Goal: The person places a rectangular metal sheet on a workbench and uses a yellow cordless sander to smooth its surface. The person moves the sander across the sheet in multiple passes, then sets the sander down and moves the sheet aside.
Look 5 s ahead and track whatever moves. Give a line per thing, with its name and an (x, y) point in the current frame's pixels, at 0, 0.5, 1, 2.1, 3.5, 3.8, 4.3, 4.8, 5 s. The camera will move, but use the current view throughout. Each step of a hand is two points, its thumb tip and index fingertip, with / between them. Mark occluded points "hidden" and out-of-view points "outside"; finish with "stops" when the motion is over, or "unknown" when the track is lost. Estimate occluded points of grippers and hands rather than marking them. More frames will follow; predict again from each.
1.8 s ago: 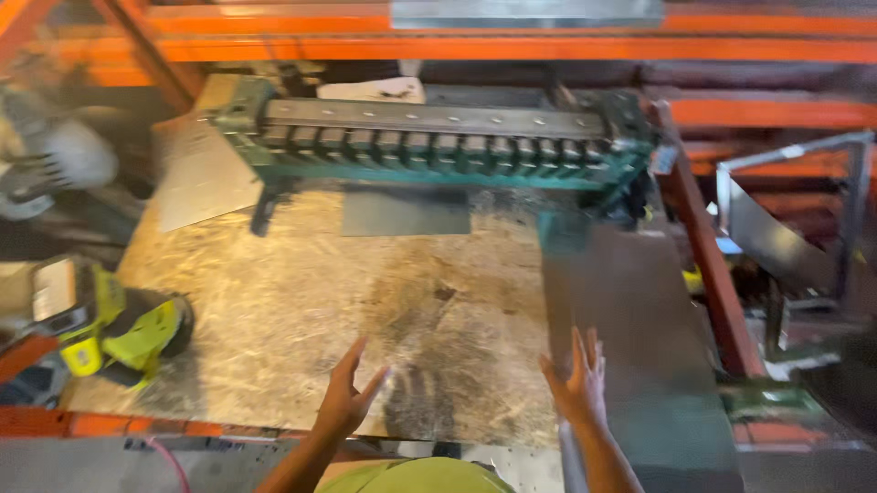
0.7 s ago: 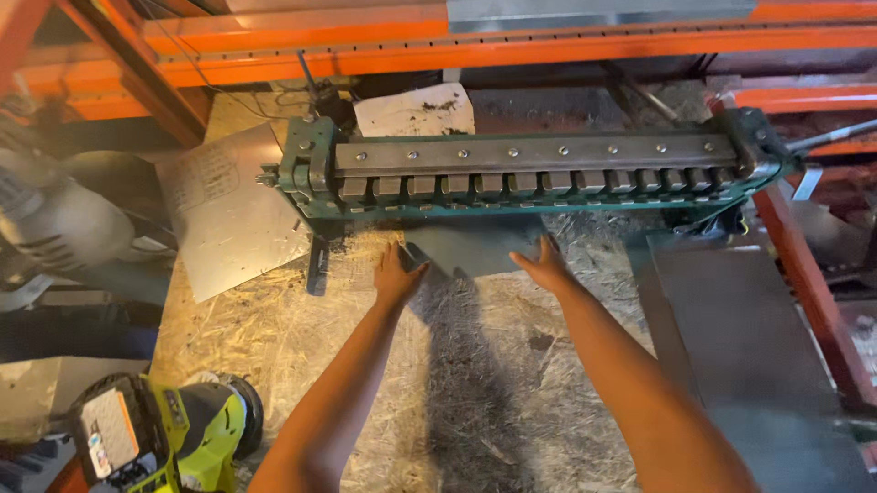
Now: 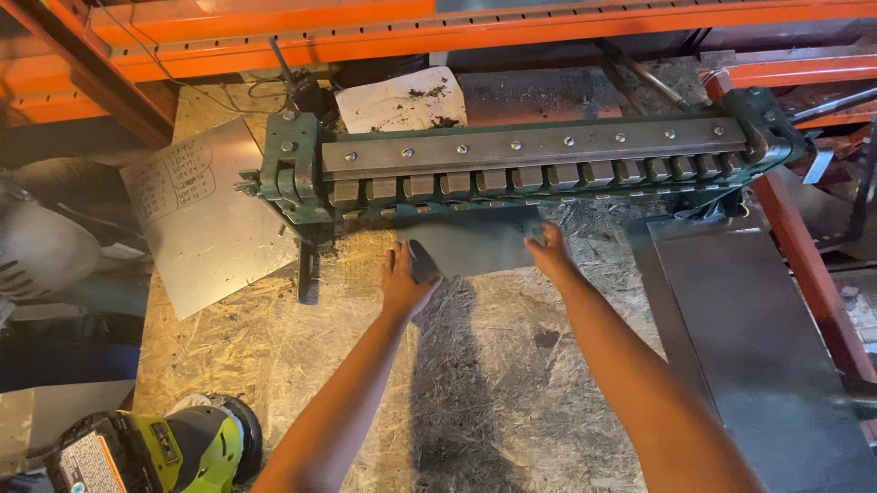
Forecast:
square gray metal sheet: (471, 230) (472, 237) (481, 265) (558, 417) (506, 381) (489, 384) (480, 403) (478, 398) (478, 393)
left hand: (443, 279)/(404, 242) (424, 259)/(381, 233) (425, 277)/(414, 288) (513, 467)/(502, 457) (441, 465)/(434, 453) (440, 478)/(420, 458) (421, 487)/(393, 469) outside/(404, 464) (428, 492)/(396, 462)
right hand: (529, 242)/(541, 225) (532, 237)/(551, 236) (547, 286)/(569, 273) (622, 406)/(640, 414) (584, 412)/(589, 376) (568, 390)/(567, 365) (538, 427)/(555, 397) (541, 444)/(561, 400) (536, 446)/(554, 400)

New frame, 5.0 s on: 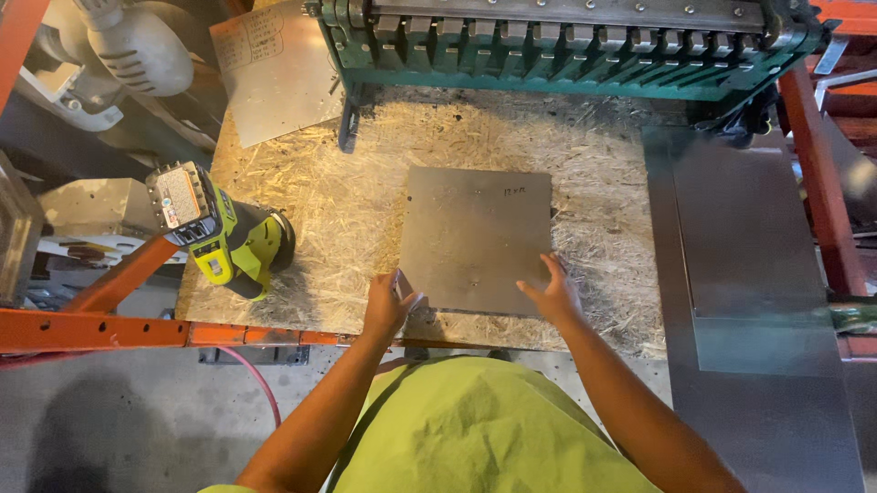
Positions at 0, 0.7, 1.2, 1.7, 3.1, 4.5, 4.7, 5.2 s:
left hand: (421, 297)/(399, 275) (440, 303)/(424, 262) (472, 277)/(449, 227) (476, 269)/(453, 222) (480, 263)/(451, 219) (237, 264)/(193, 273) (255, 272)/(220, 270) (135, 219)/(148, 218)
right hand: (518, 285)/(542, 256) (494, 288)/(523, 252) (488, 262)/(507, 220) (492, 254)/(511, 214) (509, 235)/(522, 206) (362, 265)/(359, 249) (267, 260)/(267, 246) (230, 238)/(240, 246)

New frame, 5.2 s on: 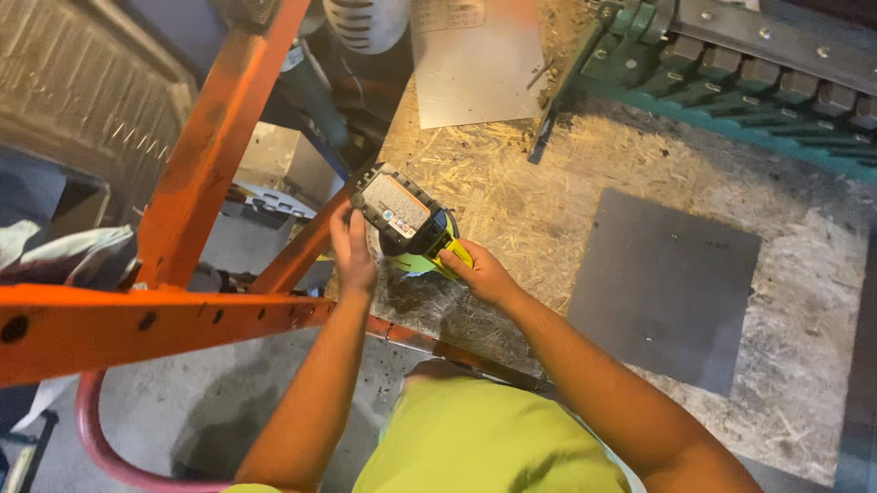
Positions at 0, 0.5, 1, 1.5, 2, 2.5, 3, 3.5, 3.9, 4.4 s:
yellow cordless sander: (408, 226) (410, 224) (450, 238) (597, 282) (691, 314) (719, 324) (718, 325) (714, 324) (703, 322) (717, 331)
left hand: (359, 213)/(356, 206) (369, 194)/(376, 171) (418, 188)/(446, 186) (587, 215)/(614, 223) (710, 249)/(712, 256) (735, 254)/(735, 260) (727, 253)/(728, 258) (725, 249)/(726, 257) (720, 251)/(726, 261) (743, 264)/(750, 275)
right hand: (438, 253)/(441, 260) (438, 252)/(445, 265) (470, 280)/(476, 297) (606, 350)/(593, 324) (703, 393)/(693, 352) (746, 402)/(731, 362) (756, 400)/(738, 365) (752, 393)/(734, 357) (724, 388)/(712, 357) (718, 381)/(695, 384)

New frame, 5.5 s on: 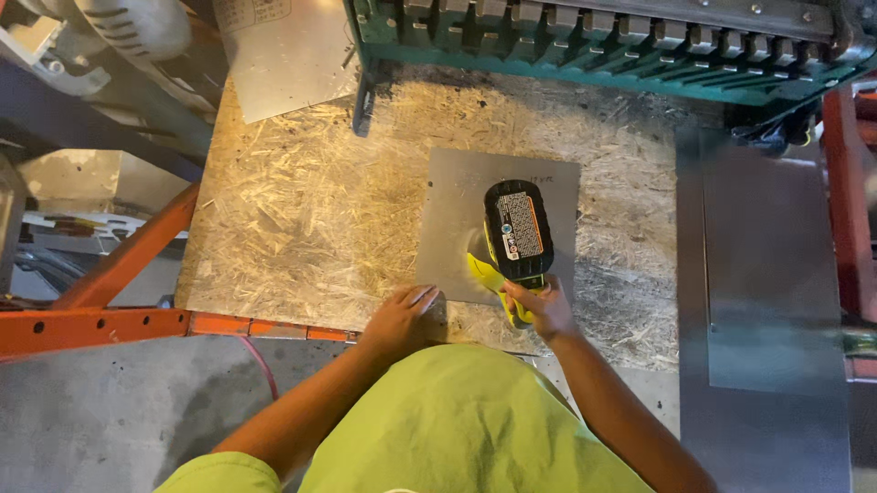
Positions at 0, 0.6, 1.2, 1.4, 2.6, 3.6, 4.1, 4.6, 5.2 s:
yellow cordless sander: (514, 246) (492, 227) (479, 212) (472, 206) (454, 189) (446, 163) (452, 144) (456, 163) (490, 158)
left hand: (433, 346)/(437, 291) (442, 340)/(435, 292) (428, 339)/(431, 292) (427, 341)/(429, 292) (417, 339)/(428, 289) (413, 343)/(430, 290) stops
right hand: (503, 282)/(508, 295) (486, 262)/(490, 274) (474, 242)/(478, 250) (468, 238)/(472, 246) (445, 220)/(446, 232) (436, 189)/(439, 198) (437, 170)/(444, 169) (446, 190)/(451, 201) (477, 180)/(478, 192)

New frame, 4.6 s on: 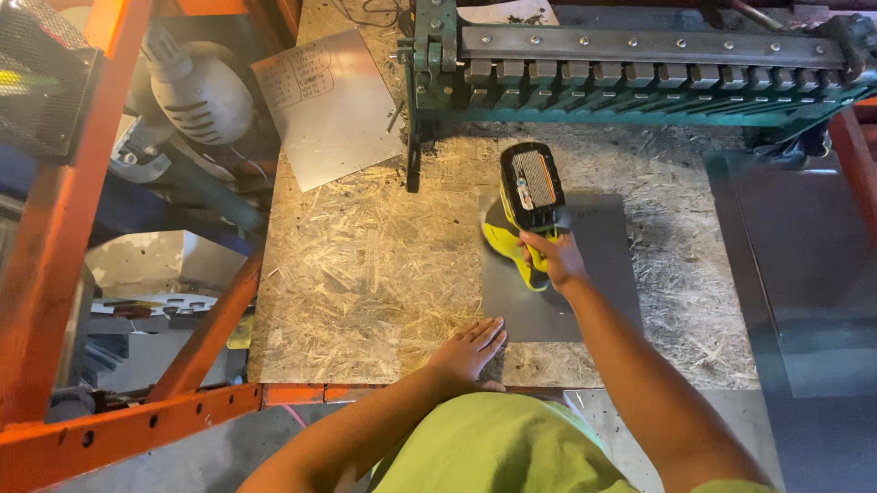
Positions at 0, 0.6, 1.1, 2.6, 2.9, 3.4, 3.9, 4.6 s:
yellow cordless sander: (526, 208) (559, 201) (521, 199) (591, 213) (575, 198) (549, 194) (586, 196) (628, 191)
left hand: (502, 391)/(506, 333) (502, 396)/(505, 334) (507, 397)/(507, 335) (567, 334)/(512, 270) (565, 333)/(513, 269) stops
right hand: (520, 235)/(523, 244) (548, 222)/(549, 233) (515, 229)/(519, 216) (584, 241)/(585, 250) (568, 222)/(568, 233) (543, 219)/(545, 229) (578, 220)/(579, 231) (619, 211)/(616, 223)

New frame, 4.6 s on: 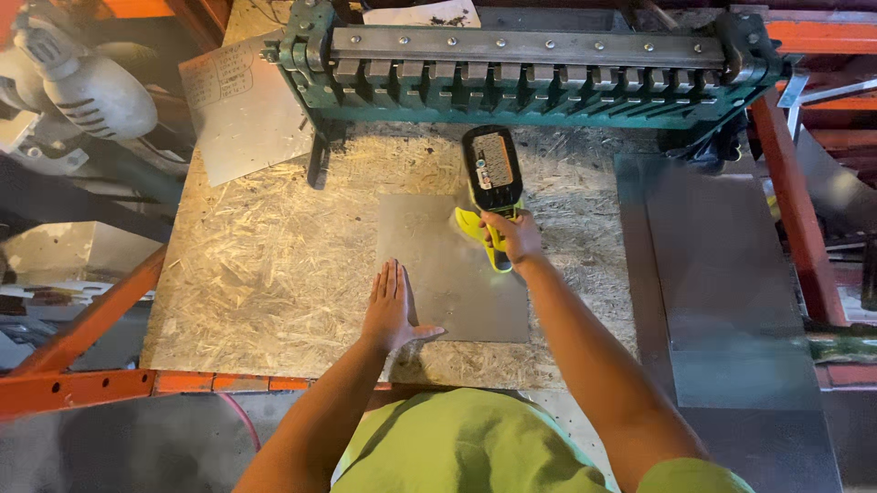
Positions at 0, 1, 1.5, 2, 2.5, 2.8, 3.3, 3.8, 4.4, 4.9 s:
yellow cordless sander: (491, 192) (519, 215) (510, 223) (501, 235) (503, 249) (507, 262) (524, 291) (535, 318) (537, 293) (524, 258)
left hand: (440, 336)/(401, 268) (439, 337)/(400, 268) (441, 335)/(401, 268) (441, 335)/(401, 267) (442, 335)/(401, 267) (431, 342)/(401, 268) stops
right hand: (480, 212)/(482, 224) (520, 236)/(515, 241) (511, 249)/(508, 254) (506, 262)/(501, 265) (509, 277)/(504, 286) (515, 287)/(508, 295) (527, 320)/(520, 324) (536, 352)/(531, 350) (539, 322)/(532, 331) (523, 282)/(521, 286)

